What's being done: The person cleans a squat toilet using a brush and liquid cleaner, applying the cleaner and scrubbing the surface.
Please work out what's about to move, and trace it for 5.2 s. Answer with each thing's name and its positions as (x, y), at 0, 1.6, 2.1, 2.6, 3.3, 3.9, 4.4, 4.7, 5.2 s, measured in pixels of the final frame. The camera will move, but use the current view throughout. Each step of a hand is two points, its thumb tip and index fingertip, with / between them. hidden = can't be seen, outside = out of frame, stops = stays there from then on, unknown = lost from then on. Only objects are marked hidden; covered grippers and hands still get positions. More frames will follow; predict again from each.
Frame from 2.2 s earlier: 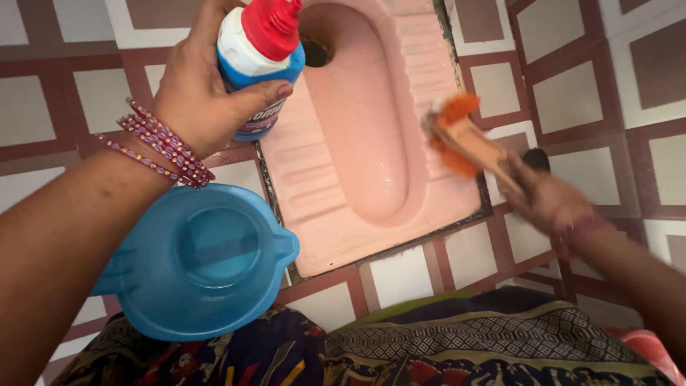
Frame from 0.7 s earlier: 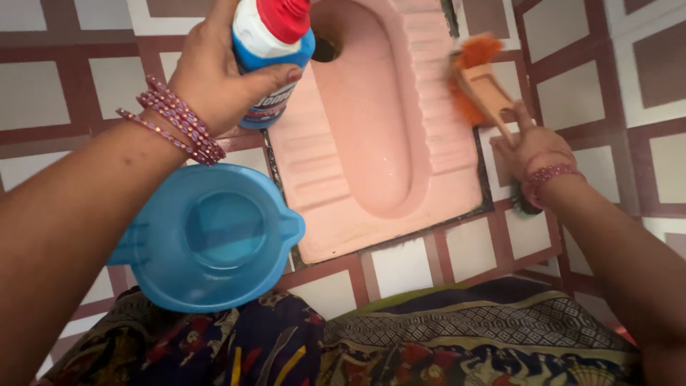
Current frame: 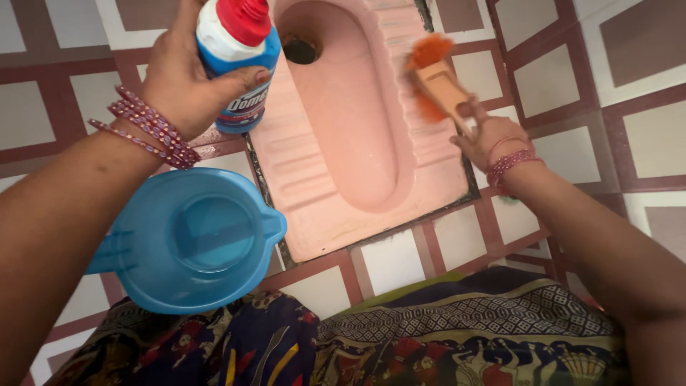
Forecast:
blue Domex cleaner bottle with red cap: (241, 66) (243, 63) (249, 62) (296, 48) (330, 68) (344, 59) (358, 48) (354, 59) (349, 61)
orange toilet scrub brush: (444, 88) (433, 127) (452, 113) (448, 105) (504, 72) (505, 67) (506, 64) stops
left hand: (265, 75)/outside (269, 75)/outside (271, 75)/outside (314, 76)/outside (386, 81)/(396, 51) (407, 70)/(409, 43) (417, 74)/(424, 45) (406, 83)/(416, 49) (404, 82)/(411, 52)
right hand: (460, 137)/(475, 95) (476, 149)/(461, 110) (478, 167)/(489, 127) (475, 156)/(483, 117) (514, 129)/(536, 89) (515, 124)/(536, 84) stops

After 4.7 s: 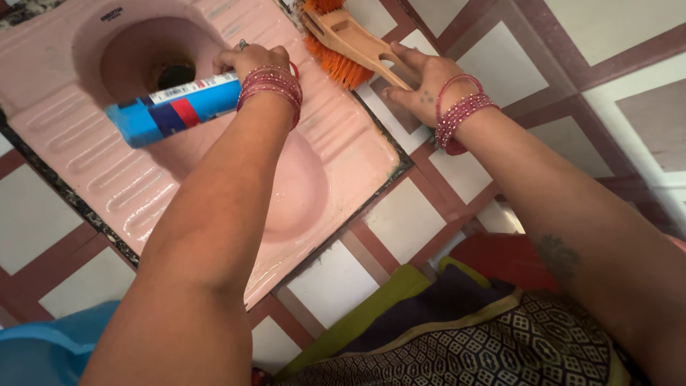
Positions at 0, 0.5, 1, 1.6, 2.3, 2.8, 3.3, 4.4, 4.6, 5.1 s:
blue Domex cleaner bottle with red cap: (198, 102) (197, 105) (197, 93) (182, 93) (221, 97) hidden hidden outside outside outside
orange toilet scrub brush: (352, 40) (353, 40) (348, 37) (348, 36) (344, 46) (303, 84) (305, 74) (312, 94) (321, 90) (311, 109)
left hand: (269, 100)/(263, 60) (269, 98)/(261, 63) (276, 74)/(264, 50) (262, 82)/(261, 58) (241, 68)/(201, 12) unknown
right hand: (387, 97)/(394, 42) (386, 97)/(395, 41) (385, 95)/(393, 39) (383, 95)/(391, 39) (381, 100)/(385, 43) (350, 124)/(340, 79) (341, 120)/(334, 66) (351, 132)/(346, 90) (358, 135)/(351, 94) (361, 142)/(350, 88)

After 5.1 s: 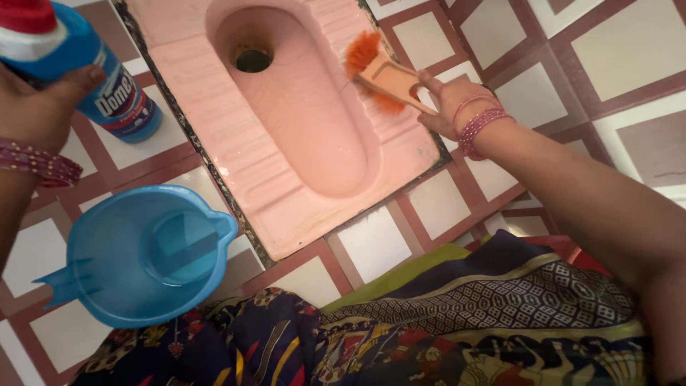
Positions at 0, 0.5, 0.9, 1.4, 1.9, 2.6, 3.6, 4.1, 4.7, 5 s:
blue Domex cleaner bottle with red cap: (86, 75) (83, 70) (140, 82) (155, 88) stops
orange toilet scrub brush: (389, 79) (409, 71) (402, 86) (409, 89) (396, 94) (414, 72) (382, 80) (420, 99) (403, 117) (398, 117)
left hand: (93, 83)/(46, 46) (85, 73)/(44, 40) (144, 84)/(71, 15) (168, 91)/(111, 27) (169, 92)/(110, 21) (171, 92)/(115, 26) (168, 92)/(111, 20) (168, 92)/(113, 29) (169, 92)/(117, 37) (166, 93)/(118, 36)
right hand: (428, 115)/(428, 68) (439, 114)/(438, 68) (438, 127)/(438, 80) (440, 131)/(438, 89) (429, 134)/(429, 88) (436, 117)/(439, 71) (424, 118)/(424, 72) (450, 142)/(449, 96) (449, 154)/(447, 106) (443, 150)/(440, 104)

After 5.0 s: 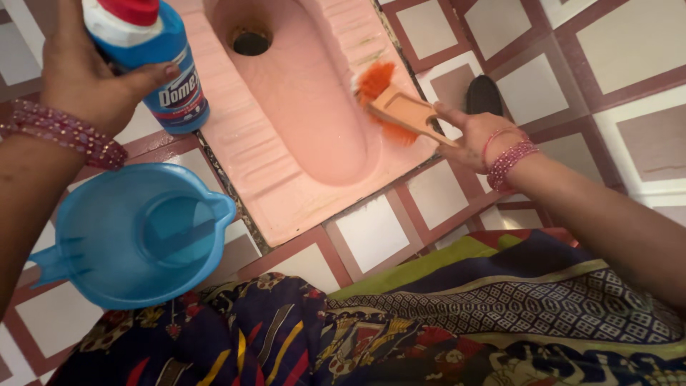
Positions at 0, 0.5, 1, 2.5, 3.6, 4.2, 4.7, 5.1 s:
orange toilet scrub brush: (404, 110) (423, 92) (409, 102) (426, 66) (428, 100) (433, 107) (405, 110) (419, 100)
left hand: (171, 71)/(122, 6) (171, 68)/(129, 11) (167, 67)/(126, 11) (162, 64)/(129, 24) (157, 62)/(134, 29) (151, 58)/(143, 35) unknown
right hand: (448, 146)/(447, 100) (450, 140)/(453, 91) (448, 144)/(449, 96) (457, 112)/(470, 82) (476, 137)/(490, 107) (471, 146)/(493, 120) (463, 145)/(478, 110) (468, 138)/(482, 110)

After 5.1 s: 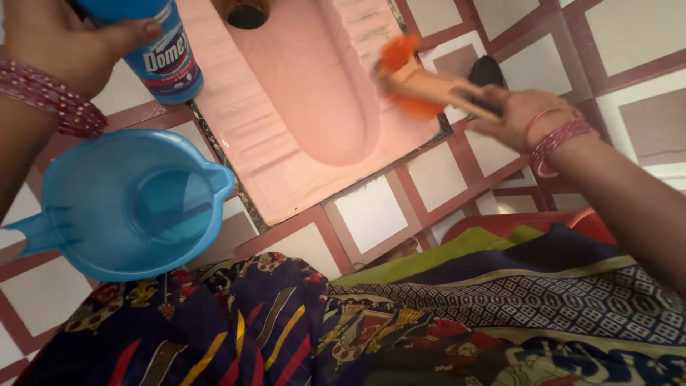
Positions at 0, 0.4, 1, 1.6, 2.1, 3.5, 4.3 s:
blue Domex cleaner bottle with red cap: (150, 34) (159, 34) (154, 34) (145, 14) (157, 16) (159, 18) (153, 19)
orange toilet scrub brush: (426, 86) (430, 69) (413, 71) outside outside outside outside
left hand: (146, 30)/(128, 1) (165, 38)/outside (154, 29)/outside (168, 35)/outside (183, 41)/outside (184, 43)/outside (181, 42)/outside
right hand: (474, 127)/(490, 99) (467, 118)/(485, 93) (455, 116)/(474, 83) (411, 46)/(437, 22) (413, 35)/(432, 4) (394, 23)/outside (389, 22)/outside

